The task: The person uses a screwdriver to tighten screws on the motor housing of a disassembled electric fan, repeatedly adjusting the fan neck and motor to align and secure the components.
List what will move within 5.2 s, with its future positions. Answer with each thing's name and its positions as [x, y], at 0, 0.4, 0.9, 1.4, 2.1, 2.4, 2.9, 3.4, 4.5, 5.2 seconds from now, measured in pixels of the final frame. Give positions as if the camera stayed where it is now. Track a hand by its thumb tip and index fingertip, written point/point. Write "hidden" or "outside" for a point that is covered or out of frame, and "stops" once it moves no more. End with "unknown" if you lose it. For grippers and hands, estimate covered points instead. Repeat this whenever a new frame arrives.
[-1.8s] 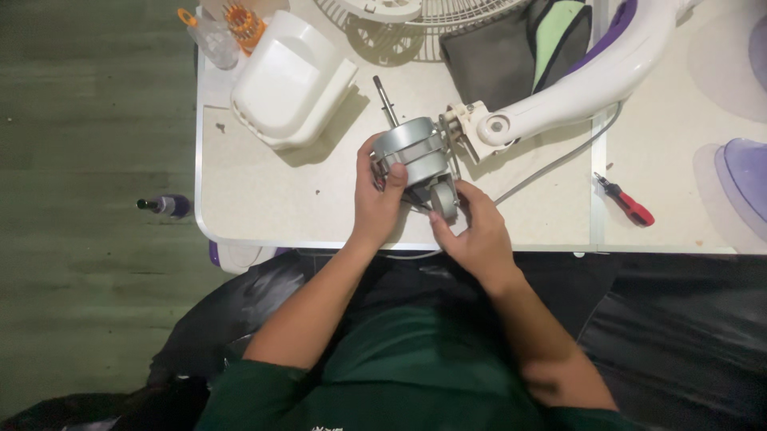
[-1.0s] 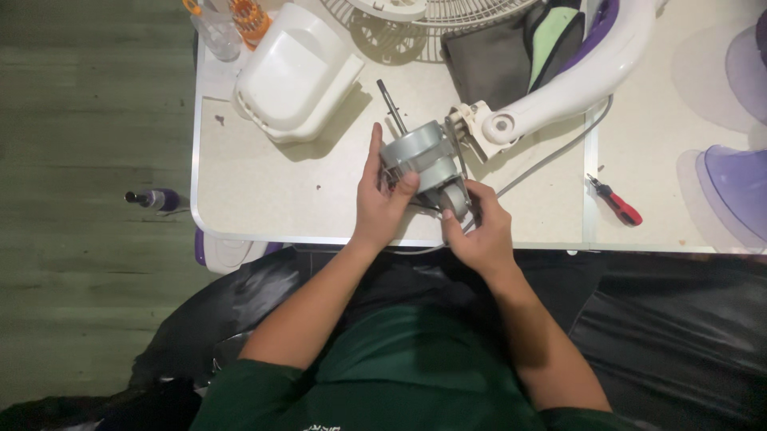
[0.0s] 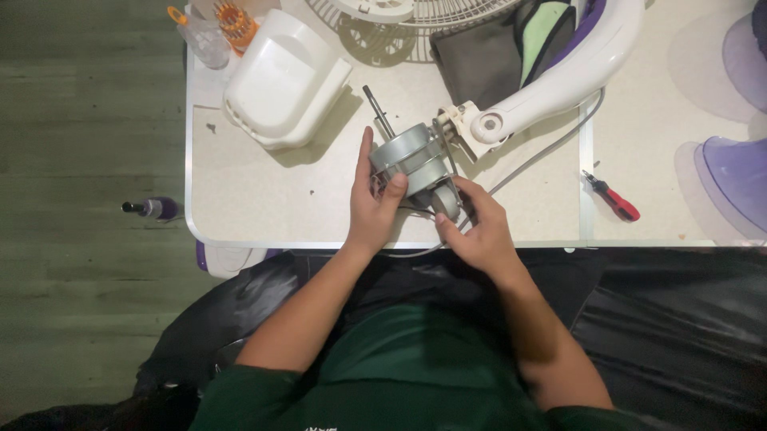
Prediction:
white fan neck with attached metal motor: [507, 119] [508, 119] [511, 123] [512, 126] [508, 122] [508, 122] [521, 127] [519, 133] [513, 132] [514, 127]
left hand: [402, 176]/[369, 131] [407, 172]/[372, 130] [409, 173]/[378, 136] [409, 174]/[379, 140] [451, 229]/[431, 146] [446, 222]/[433, 146] [435, 217]/[442, 126] [422, 212]/[436, 124] [436, 236]/[442, 133] [441, 244]/[466, 162]
right hand: [440, 217]/[452, 180] [443, 214]/[455, 181] [440, 221]/[466, 179] [439, 223]/[464, 174] [445, 229]/[460, 179] [442, 229]/[462, 182] [528, 148]/[517, 108] [518, 152]/[517, 128] [502, 159]/[520, 123] [503, 155]/[517, 114]

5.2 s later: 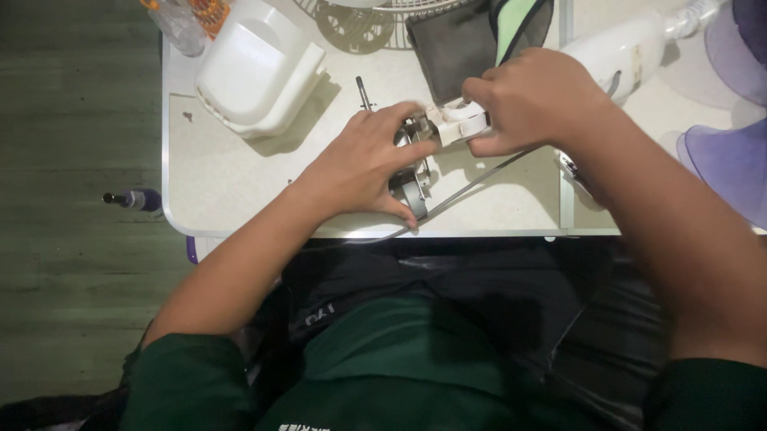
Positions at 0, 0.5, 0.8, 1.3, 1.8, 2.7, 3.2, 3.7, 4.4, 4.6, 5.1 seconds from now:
white fan neck with attached metal motor: [487, 114] [485, 104] [486, 113] [487, 118] [487, 123] [489, 130] [487, 134] stops
red and black screwdriver: [580, 180] [580, 180] [580, 180] [580, 180] [580, 180] [494, 203] [479, 188] [476, 186] [470, 178] stops
left hand: [412, 234]/[436, 150] [415, 227]/[439, 144] [410, 237]/[435, 148] [458, 156]/[447, 108] [460, 157]/[442, 117] [460, 160]/[446, 119] stops
right hand: [478, 143]/[493, 100] [478, 135]/[488, 89] [479, 143]/[494, 103] [462, 156]/[484, 104] [546, 162]/[577, 131] [492, 219]/[482, 184] [474, 192]/[466, 185] [472, 191]/[464, 182] [472, 188]/[472, 171] [471, 189]/[467, 177] [470, 185]/[456, 177]

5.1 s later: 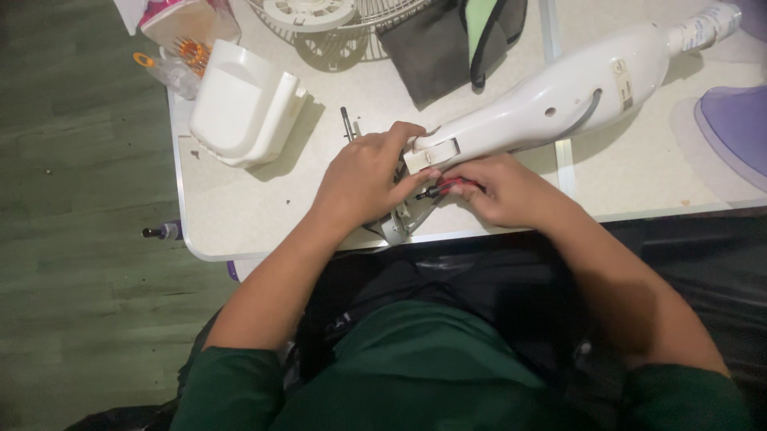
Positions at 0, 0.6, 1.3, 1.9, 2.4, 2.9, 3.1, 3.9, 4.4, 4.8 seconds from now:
white fan neck with attached metal motor: [461, 140] [461, 133] [463, 132] [471, 136] [473, 149] [466, 149] [456, 125] [434, 103] stops
red and black screwdriver: [453, 184] [451, 185] [459, 180] [467, 187] [470, 198] [471, 214] [471, 230] [418, 249] stops
left hand: [438, 174]/[419, 131] [438, 167]/[417, 128] [439, 170]/[415, 131] [431, 178]/[417, 134] [435, 189]/[418, 130] [425, 188]/[409, 145] [426, 170]/[405, 141] [421, 147]/[396, 135] stops
right hand: [458, 189]/[444, 181] [455, 189]/[447, 180] [456, 182]/[449, 179] [466, 189]/[458, 179] [473, 202]/[465, 192] [478, 226]/[467, 206] [476, 240]/[470, 216] [418, 255]/[414, 228] stops

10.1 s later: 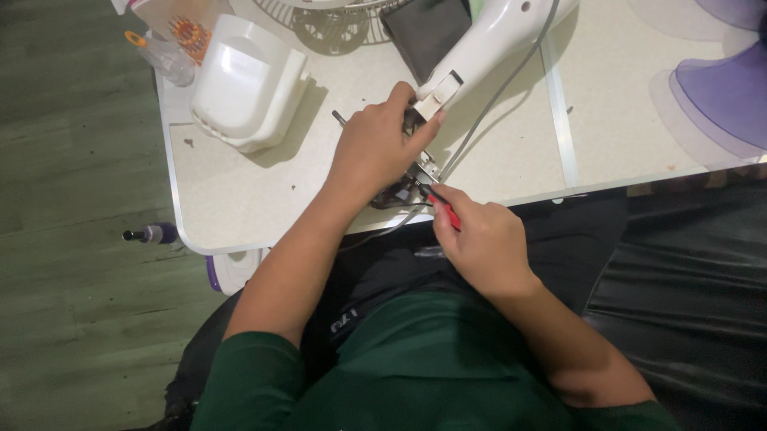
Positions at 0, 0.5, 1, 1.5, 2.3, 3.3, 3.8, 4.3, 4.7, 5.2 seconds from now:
white fan neck with attached metal motor: [457, 74] [455, 76] [457, 78] [462, 81] [464, 80] [442, 65] [446, 75] [438, 69] stops
red and black screwdriver: [445, 210] [440, 206] [441, 207] [438, 217] [437, 204] [484, 243] [481, 246] [465, 222] [463, 220] [460, 217]
left hand: [440, 119]/[413, 107] [440, 120]/[411, 109] [443, 121]/[414, 108] [446, 123]/[415, 112] [446, 124]/[417, 110] [431, 107]/[406, 109] [433, 115]/[407, 106] [427, 107]/[403, 96] [425, 105]/[401, 96] [423, 103]/[398, 108]
right hand: [436, 207]/[436, 189] [436, 216]/[431, 190] [442, 201]/[433, 190] [433, 225]/[446, 220] [436, 216]/[436, 202] [473, 242]/[480, 229] [478, 246]/[481, 230] [461, 224]/[460, 209] stops

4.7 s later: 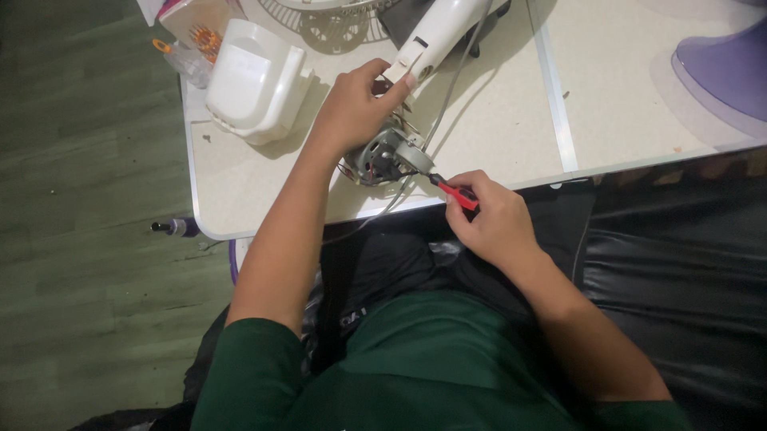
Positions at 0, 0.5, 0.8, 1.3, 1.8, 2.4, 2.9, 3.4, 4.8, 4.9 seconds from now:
white fan neck with attached metal motor: [423, 46] [424, 45] [416, 35] [414, 31] [416, 31] [418, 40] [418, 41] [420, 41] [425, 57] [424, 60]
red and black screwdriver: [454, 193] [451, 191] [446, 185] [445, 177] [440, 173] [439, 182] [444, 181] [453, 181] [546, 90] [546, 90]
left hand: [413, 80]/[395, 77] [412, 79]/[392, 89] [404, 66]/[390, 72] [401, 60]/[389, 75] [404, 61]/[389, 71] [408, 71]/[389, 75] [408, 73]/[390, 77] [410, 74]/[393, 76] [404, 106]/[384, 86] [403, 107]/[383, 87]
right hand: [448, 198]/[453, 182] [447, 196]/[450, 180] [444, 190]/[446, 175] [444, 182]/[447, 168] [440, 179]/[441, 165] [437, 186]/[442, 172] [438, 183]/[445, 174] [447, 188]/[454, 174] [485, 53]/outside [486, 60]/outside

